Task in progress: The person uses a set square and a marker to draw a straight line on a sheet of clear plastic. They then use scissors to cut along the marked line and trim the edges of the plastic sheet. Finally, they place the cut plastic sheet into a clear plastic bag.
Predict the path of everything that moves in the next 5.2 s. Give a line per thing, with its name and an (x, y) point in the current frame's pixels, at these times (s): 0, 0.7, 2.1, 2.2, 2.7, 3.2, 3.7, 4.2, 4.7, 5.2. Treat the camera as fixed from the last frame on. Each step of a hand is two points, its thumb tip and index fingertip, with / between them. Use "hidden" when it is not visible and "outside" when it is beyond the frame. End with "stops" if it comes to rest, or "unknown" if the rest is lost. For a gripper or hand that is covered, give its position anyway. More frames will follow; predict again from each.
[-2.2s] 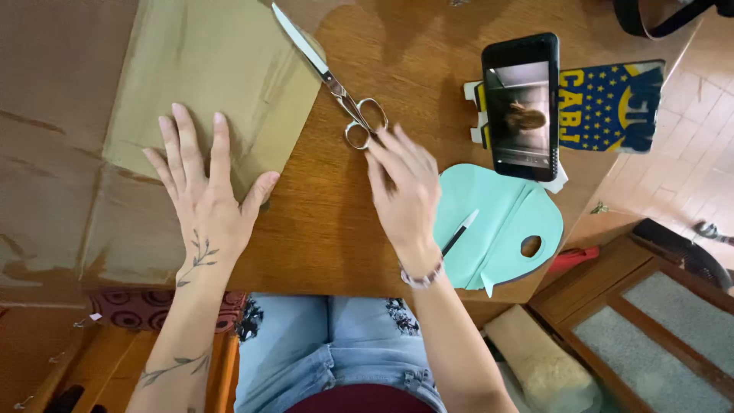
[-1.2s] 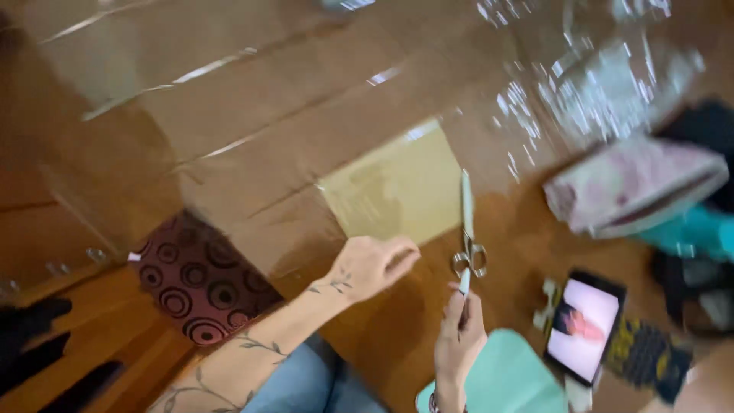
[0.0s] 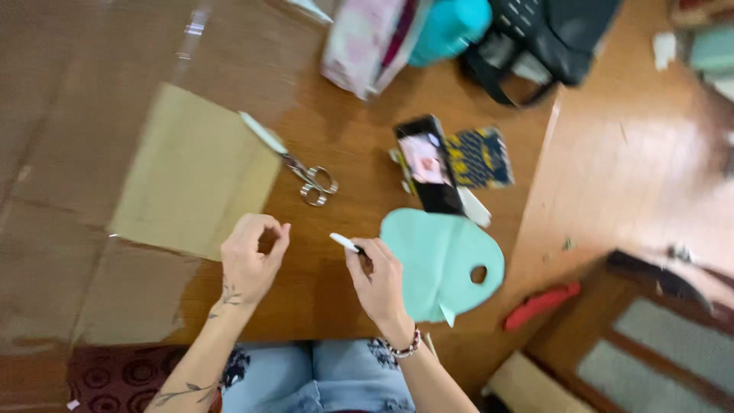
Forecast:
black pen with white cap: (351, 245) (389, 265) (319, 263) (310, 255) (279, 279) (337, 259) (359, 275) (221, 148) (285, 148) (285, 177)
teal set square: hidden hidden hidden hidden (272, 222) (311, 252) (327, 285) (183, 164) (200, 164) (193, 162)
left hand: (288, 225)/(280, 239) (339, 275)/(304, 228) (197, 265)/(142, 251) (198, 261)/(143, 247) (208, 252)/(205, 226) (248, 265)/(253, 247) (185, 247)/(192, 235) (217, 171)/(169, 141) (238, 173)/(170, 145) (237, 170)/(166, 144)
right hand: (349, 250)/(347, 248) (370, 274)/(375, 258) (329, 289)/(340, 208) (320, 273)/(327, 212) (287, 281)/(296, 272) (330, 289)/(351, 256) (343, 297)/(365, 290) (228, 167)/(232, 158) (302, 153)/(297, 161) (262, 177)/(265, 176)

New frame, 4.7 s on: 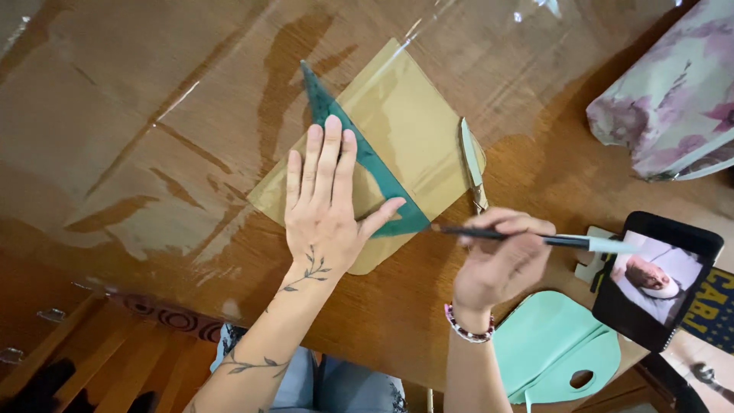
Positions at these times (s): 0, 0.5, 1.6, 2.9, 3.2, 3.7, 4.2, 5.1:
black pen with white cap: (537, 239) (490, 255) (471, 268) (467, 223) (441, 109) (464, 161) (567, 215) (569, 202)
teal set square: (369, 170) (362, 166) (358, 161) (364, 157) (367, 153) (373, 155) (382, 215) (426, 293)
metal scissors: (476, 184) (476, 184) (476, 184) (476, 184) (476, 184) (476, 184) (476, 184) (493, 227)
left hand: (406, 196)/(347, 134) (407, 193)/(344, 133) (406, 194)/(343, 133) (402, 197)/(345, 133) (410, 191)/(348, 132) (413, 188)/(349, 130) (414, 289)/(389, 222) (412, 403)/(433, 348)
right hand: (535, 238)/(505, 231) (430, 212)/(440, 215) (425, 214)/(423, 215) (405, 182)/(402, 183) (383, 144)/(379, 137) (411, 178)/(406, 172) (523, 251)/(533, 230) (484, 255)/(512, 258)

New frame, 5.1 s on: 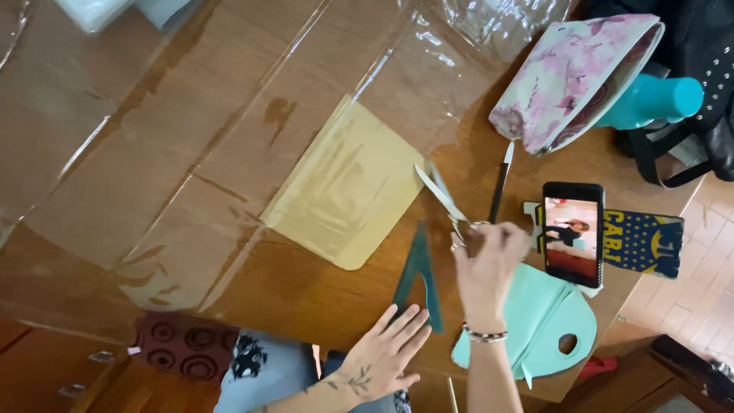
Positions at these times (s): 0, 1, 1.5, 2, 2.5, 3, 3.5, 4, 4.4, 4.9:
teal set square: (417, 285) (432, 284) stops
metal scissors: (454, 213) (426, 234) (424, 222) (421, 221) (422, 223) (420, 223) (422, 224) (400, 207) (402, 207) (391, 210)
large clear plastic sheet: (258, 92) (278, 120) (293, 136) stops
left hand: (421, 379)/(430, 326) (372, 236)/(395, 229) (387, 211)/(387, 201) (389, 212)/(389, 201) (389, 212)/(388, 202) (387, 211)/(389, 201) (386, 212)/(388, 201) (391, 214)/(392, 203) (391, 213)/(392, 203) (388, 221)/(395, 213)
right hand: (454, 239)/(475, 236) (433, 288)/(458, 269) (441, 279)/(460, 263) (438, 274)/(457, 259) (436, 275)/(458, 262) (433, 275)/(457, 266) (443, 279)/(461, 261) (417, 258)/(439, 242) (419, 254)/(446, 244) (417, 258)/(435, 244)

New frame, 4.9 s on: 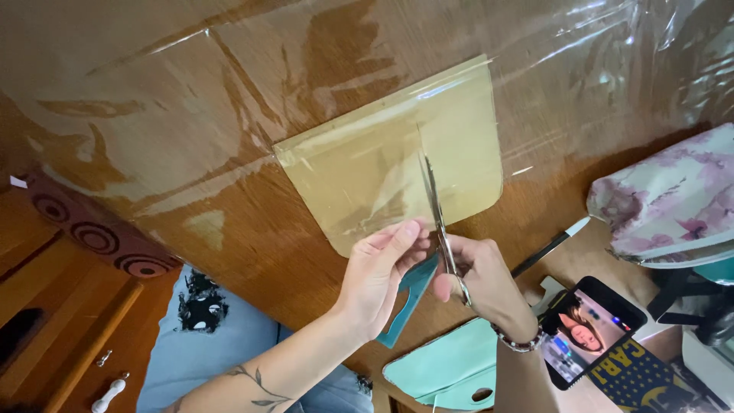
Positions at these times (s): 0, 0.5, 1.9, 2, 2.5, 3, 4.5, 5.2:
metal scissors: (443, 235) (439, 193) (434, 163) (431, 157) (437, 156) (439, 151) (428, 126) (420, 87)
large clear plastic sheet: (356, 57) (353, 51) (350, 44) (347, 44) (340, 31) (341, 9) (334, 6) (326, 0)
left hand: (413, 228)/(422, 219) (420, 235)/(436, 229) (414, 243)/(431, 239) (413, 244)/(428, 242) (381, 235)/(387, 237) (346, 144)/(309, 73) (334, 140)/(322, 95) (310, 128)/(311, 112)
right hand: (424, 288)/(442, 274) (424, 245)/(434, 247) (422, 216)/(444, 221) (422, 212)/(442, 215) (410, 208)/(442, 222) (438, 203)/(462, 214) (399, 175)/(428, 198) (400, 148)/(433, 167)

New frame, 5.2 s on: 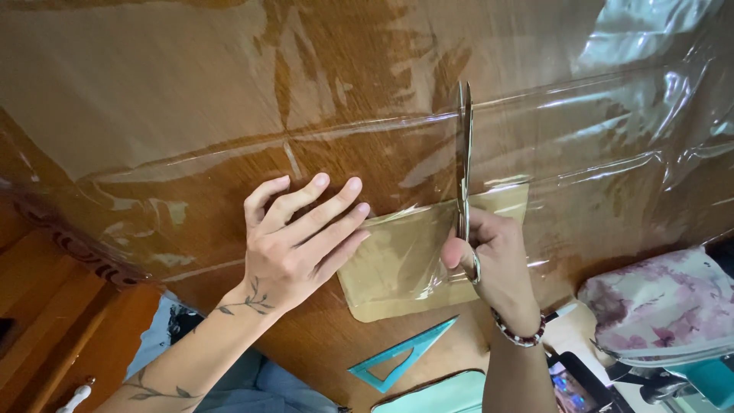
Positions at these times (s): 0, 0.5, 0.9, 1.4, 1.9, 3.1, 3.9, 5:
metal scissors: (464, 189) (468, 189) (469, 191) (470, 176) (471, 163) (473, 125) (477, 132) (468, 107)
large clear plastic sheet: (401, 118) (401, 119) (401, 120) (401, 120) (400, 120) (402, 135) stops
left hand: (364, 223)/(366, 208) (360, 219)/(367, 208) (359, 218)/(365, 208) (359, 218)/(366, 209) (360, 220)/(367, 209) (364, 247)/(366, 223) (361, 240)/(362, 222) (395, 39)/outside
right hand: (445, 252)/(462, 256) (444, 253)/(466, 257) (432, 243)/(448, 261) (455, 242)/(469, 243) (441, 222)/(463, 238) (454, 193)/(459, 213) (436, 196)/(468, 220) (460, 188)/(457, 195)

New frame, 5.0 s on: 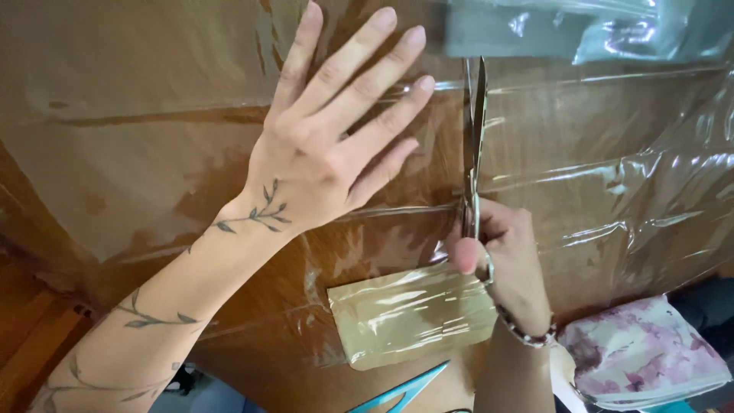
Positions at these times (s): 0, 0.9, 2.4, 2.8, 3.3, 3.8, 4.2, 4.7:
metal scissors: (473, 178) (473, 198) (481, 200) (483, 197) (483, 195) (506, 251) (519, 323) (532, 275)
large clear plastic sheet: (413, 209) (413, 192) (411, 193) (410, 195) (409, 194) (415, 197) (419, 230) (367, 147)
left hand: (418, 131)/(429, 86) (435, 163)/(446, 91) (433, 158)/(446, 94) (432, 156)/(448, 94) (434, 156)/(446, 93) (428, 148)/(432, 86) (242, 121)/(269, 115) outside
right hand: (470, 258)/(459, 251) (456, 267)/(456, 267) (455, 261)/(464, 266) (465, 266)/(469, 264) (447, 254)/(469, 264) (472, 306)/(471, 317) (480, 330)/(503, 276) (480, 278)/(535, 284)

